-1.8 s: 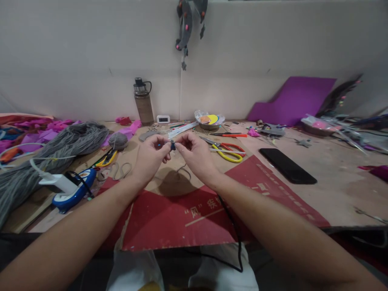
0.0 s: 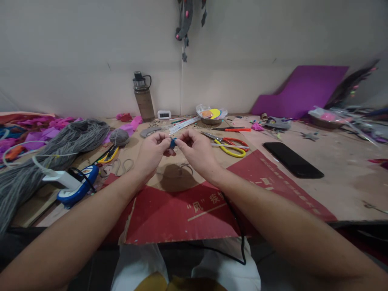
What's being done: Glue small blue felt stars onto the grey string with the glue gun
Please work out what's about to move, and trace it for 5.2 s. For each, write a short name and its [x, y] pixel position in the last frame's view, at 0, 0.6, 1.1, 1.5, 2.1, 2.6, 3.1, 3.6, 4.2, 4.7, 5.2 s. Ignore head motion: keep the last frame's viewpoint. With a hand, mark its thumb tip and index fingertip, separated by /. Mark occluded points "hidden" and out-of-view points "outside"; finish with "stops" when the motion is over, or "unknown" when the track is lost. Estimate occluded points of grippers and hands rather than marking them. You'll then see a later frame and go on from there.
blue hot glue gun: hidden hidden hidden hidden hidden [197, 145] [197, 145] [194, 141] [190, 136] [191, 123] hidden
small blue felt star: [173, 144] [175, 144] [177, 144] [178, 144] [177, 147] [160, 133] [148, 126] [145, 124] [147, 128] [151, 130] [153, 129]
thin grey string: [182, 166] [183, 165] [183, 165] [184, 165] [183, 166] [173, 162] [162, 171] stops
left hand: [174, 138]/[171, 141] [175, 138]/[172, 140] [176, 140]/[174, 142] [178, 139]/[177, 143] [180, 141]/[179, 144] [160, 130]/[158, 132] [145, 123]/[144, 124] [144, 122]/[141, 123] [147, 125]/[145, 128] [151, 127]/[148, 130] [153, 128]/[151, 130]
right hand: [176, 140]/[179, 144] [178, 139]/[182, 144] [179, 139]/[184, 143] [180, 139]/[181, 143] [179, 142]/[180, 146] [173, 157]/[171, 163] [194, 143]/[200, 145] unknown

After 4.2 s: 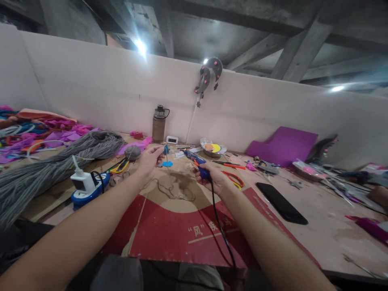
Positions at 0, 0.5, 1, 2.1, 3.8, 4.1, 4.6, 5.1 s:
blue hot glue gun: [199, 163] [204, 153] hidden [198, 157] [206, 154] [203, 164] [207, 168] [214, 174]
small blue felt star: [166, 150] [169, 152] [172, 152] [174, 152] [175, 153] stops
thin grey string: [172, 189] [173, 192] [174, 191] [174, 190] [174, 188] [174, 191] [174, 191] [184, 185]
left hand: [167, 148]/[164, 149] [170, 150]/[166, 151] [173, 150]/[169, 152] [173, 149]/[172, 152] [175, 151]/[172, 153] [176, 154]/[174, 155] [173, 151]/[172, 152] unknown

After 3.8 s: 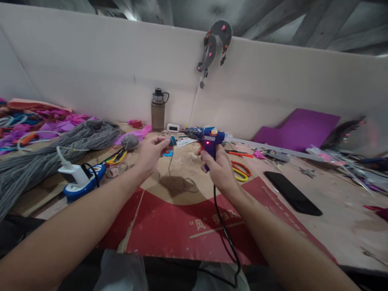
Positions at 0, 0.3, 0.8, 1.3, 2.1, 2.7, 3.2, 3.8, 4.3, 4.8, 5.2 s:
blue hot glue gun: [209, 141] [205, 153] [210, 157] [216, 163] stops
small blue felt star: [173, 141] [176, 144] [172, 140] [175, 142] [179, 145] [180, 150] [180, 150] [182, 151] [183, 152] [183, 152] [187, 149]
thin grey string: [173, 179] [172, 183] [173, 182] [183, 176] [189, 176] [188, 176] [188, 177] [189, 177] stops
right hand: [202, 150]/[202, 147] [200, 155]/[204, 159] [193, 152]/[197, 153] [174, 148]/[182, 141] [184, 147]/[181, 146] [184, 144]/[184, 148] [183, 145]/[183, 147] [184, 147]/[184, 150] [184, 146]/[185, 149] [183, 147]/[185, 150] [190, 143]/[194, 148]

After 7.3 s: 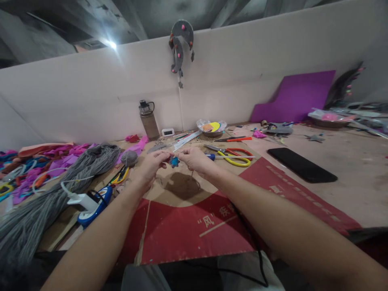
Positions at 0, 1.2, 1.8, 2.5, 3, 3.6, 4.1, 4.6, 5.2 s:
blue hot glue gun: [210, 157] [210, 157] [210, 157] [210, 157] [210, 157] [202, 158] [183, 141] [180, 148] [180, 149]
small blue felt star: [175, 162] [175, 166] [172, 161] [168, 151] [155, 145] [155, 145] [158, 148] [159, 147] [161, 148]
thin grey string: [183, 186] [180, 191] [181, 187] [178, 181] [172, 188] [174, 187] [176, 183] stops
left hand: [171, 154]/[174, 156] [176, 162]/[175, 162] [173, 158]/[172, 158] [165, 149]/[164, 150] [151, 143]/[149, 143] [151, 144]/[149, 145] [155, 146]/[153, 149] [157, 146]/[156, 147] [159, 146]/[159, 147]
right hand: [175, 155]/[179, 160] [173, 160]/[176, 163] [176, 157]/[175, 154] [172, 163]/[168, 170] [195, 147]/[201, 151] [207, 163]/[208, 163] [182, 155]/[183, 147] [181, 159]/[179, 154] [181, 160]/[179, 152]

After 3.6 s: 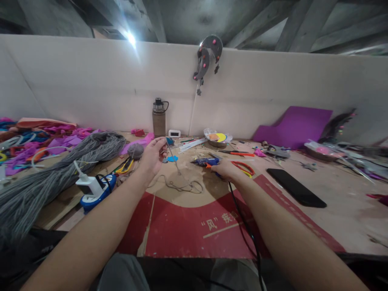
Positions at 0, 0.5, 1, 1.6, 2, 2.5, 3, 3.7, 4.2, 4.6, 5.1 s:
blue hot glue gun: [210, 162] [207, 142] [201, 148] [200, 149] [200, 148] [200, 149] [201, 149] [210, 145] [208, 163] stops
small blue felt star: [170, 141] [171, 145] [174, 144] [176, 146] [175, 145] [175, 145] [175, 145] [172, 147] [178, 147] [183, 150] [187, 156]
thin grey string: [182, 185] [182, 182] [184, 182] [184, 183] [184, 183] [184, 182] [184, 182] [184, 183] [182, 184] [189, 179] [196, 182]
left hand: [168, 140]/[164, 140] [169, 143]/[166, 145] [173, 143]/[170, 144] [175, 144]/[173, 144] [174, 143]/[172, 144] [173, 142]/[171, 144] [174, 143]/[172, 144] [171, 144]/[167, 147] [175, 147]/[176, 146] [180, 151]/[182, 150] [186, 153]/[185, 153]
right hand: [211, 169]/[213, 170] [198, 155]/[198, 149] [195, 159]/[193, 154] [195, 160]/[193, 153] [195, 160]/[194, 152] [196, 159]/[195, 152] [196, 159]/[193, 152] [201, 154]/[202, 149] [206, 155]/[212, 159] [186, 152]/[190, 150] [190, 152]/[193, 157]

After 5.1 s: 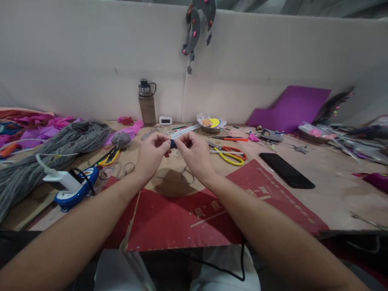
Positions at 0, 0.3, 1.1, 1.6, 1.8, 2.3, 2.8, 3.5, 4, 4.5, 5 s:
small blue felt star: [173, 144] [174, 144] [177, 144] [188, 143] [189, 145] [185, 151] [186, 148] [184, 150] [182, 152] [179, 154] [178, 153]
thin grey string: [183, 172] [184, 172] [184, 171] [182, 169] [184, 170] [195, 172] [177, 180] [177, 180] [181, 179] [180, 176] [182, 175]
small grey felt star: hidden hidden hidden [152, 149] [152, 149] [152, 149] [153, 148] [152, 145] [172, 145] [177, 154] hidden
left hand: [172, 142]/[170, 142] [173, 141]/[171, 141] [177, 142]/[174, 142] [183, 159]/[184, 157] [182, 164]/[186, 165] [195, 185]/[188, 189] [155, 152]/[155, 149] [152, 141]/[151, 144] [172, 142]/[173, 147] [179, 151]/[179, 153] [178, 150]/[177, 153]
right hand: [176, 140]/[179, 145] [177, 139]/[178, 145] [179, 139]/[178, 141] [189, 138]/[190, 143] [190, 139]/[191, 144] [185, 147]/[186, 151] [187, 144]/[189, 149] [184, 145]/[187, 151] [182, 148]/[183, 153] [179, 149]/[180, 154] [180, 149]/[179, 151]

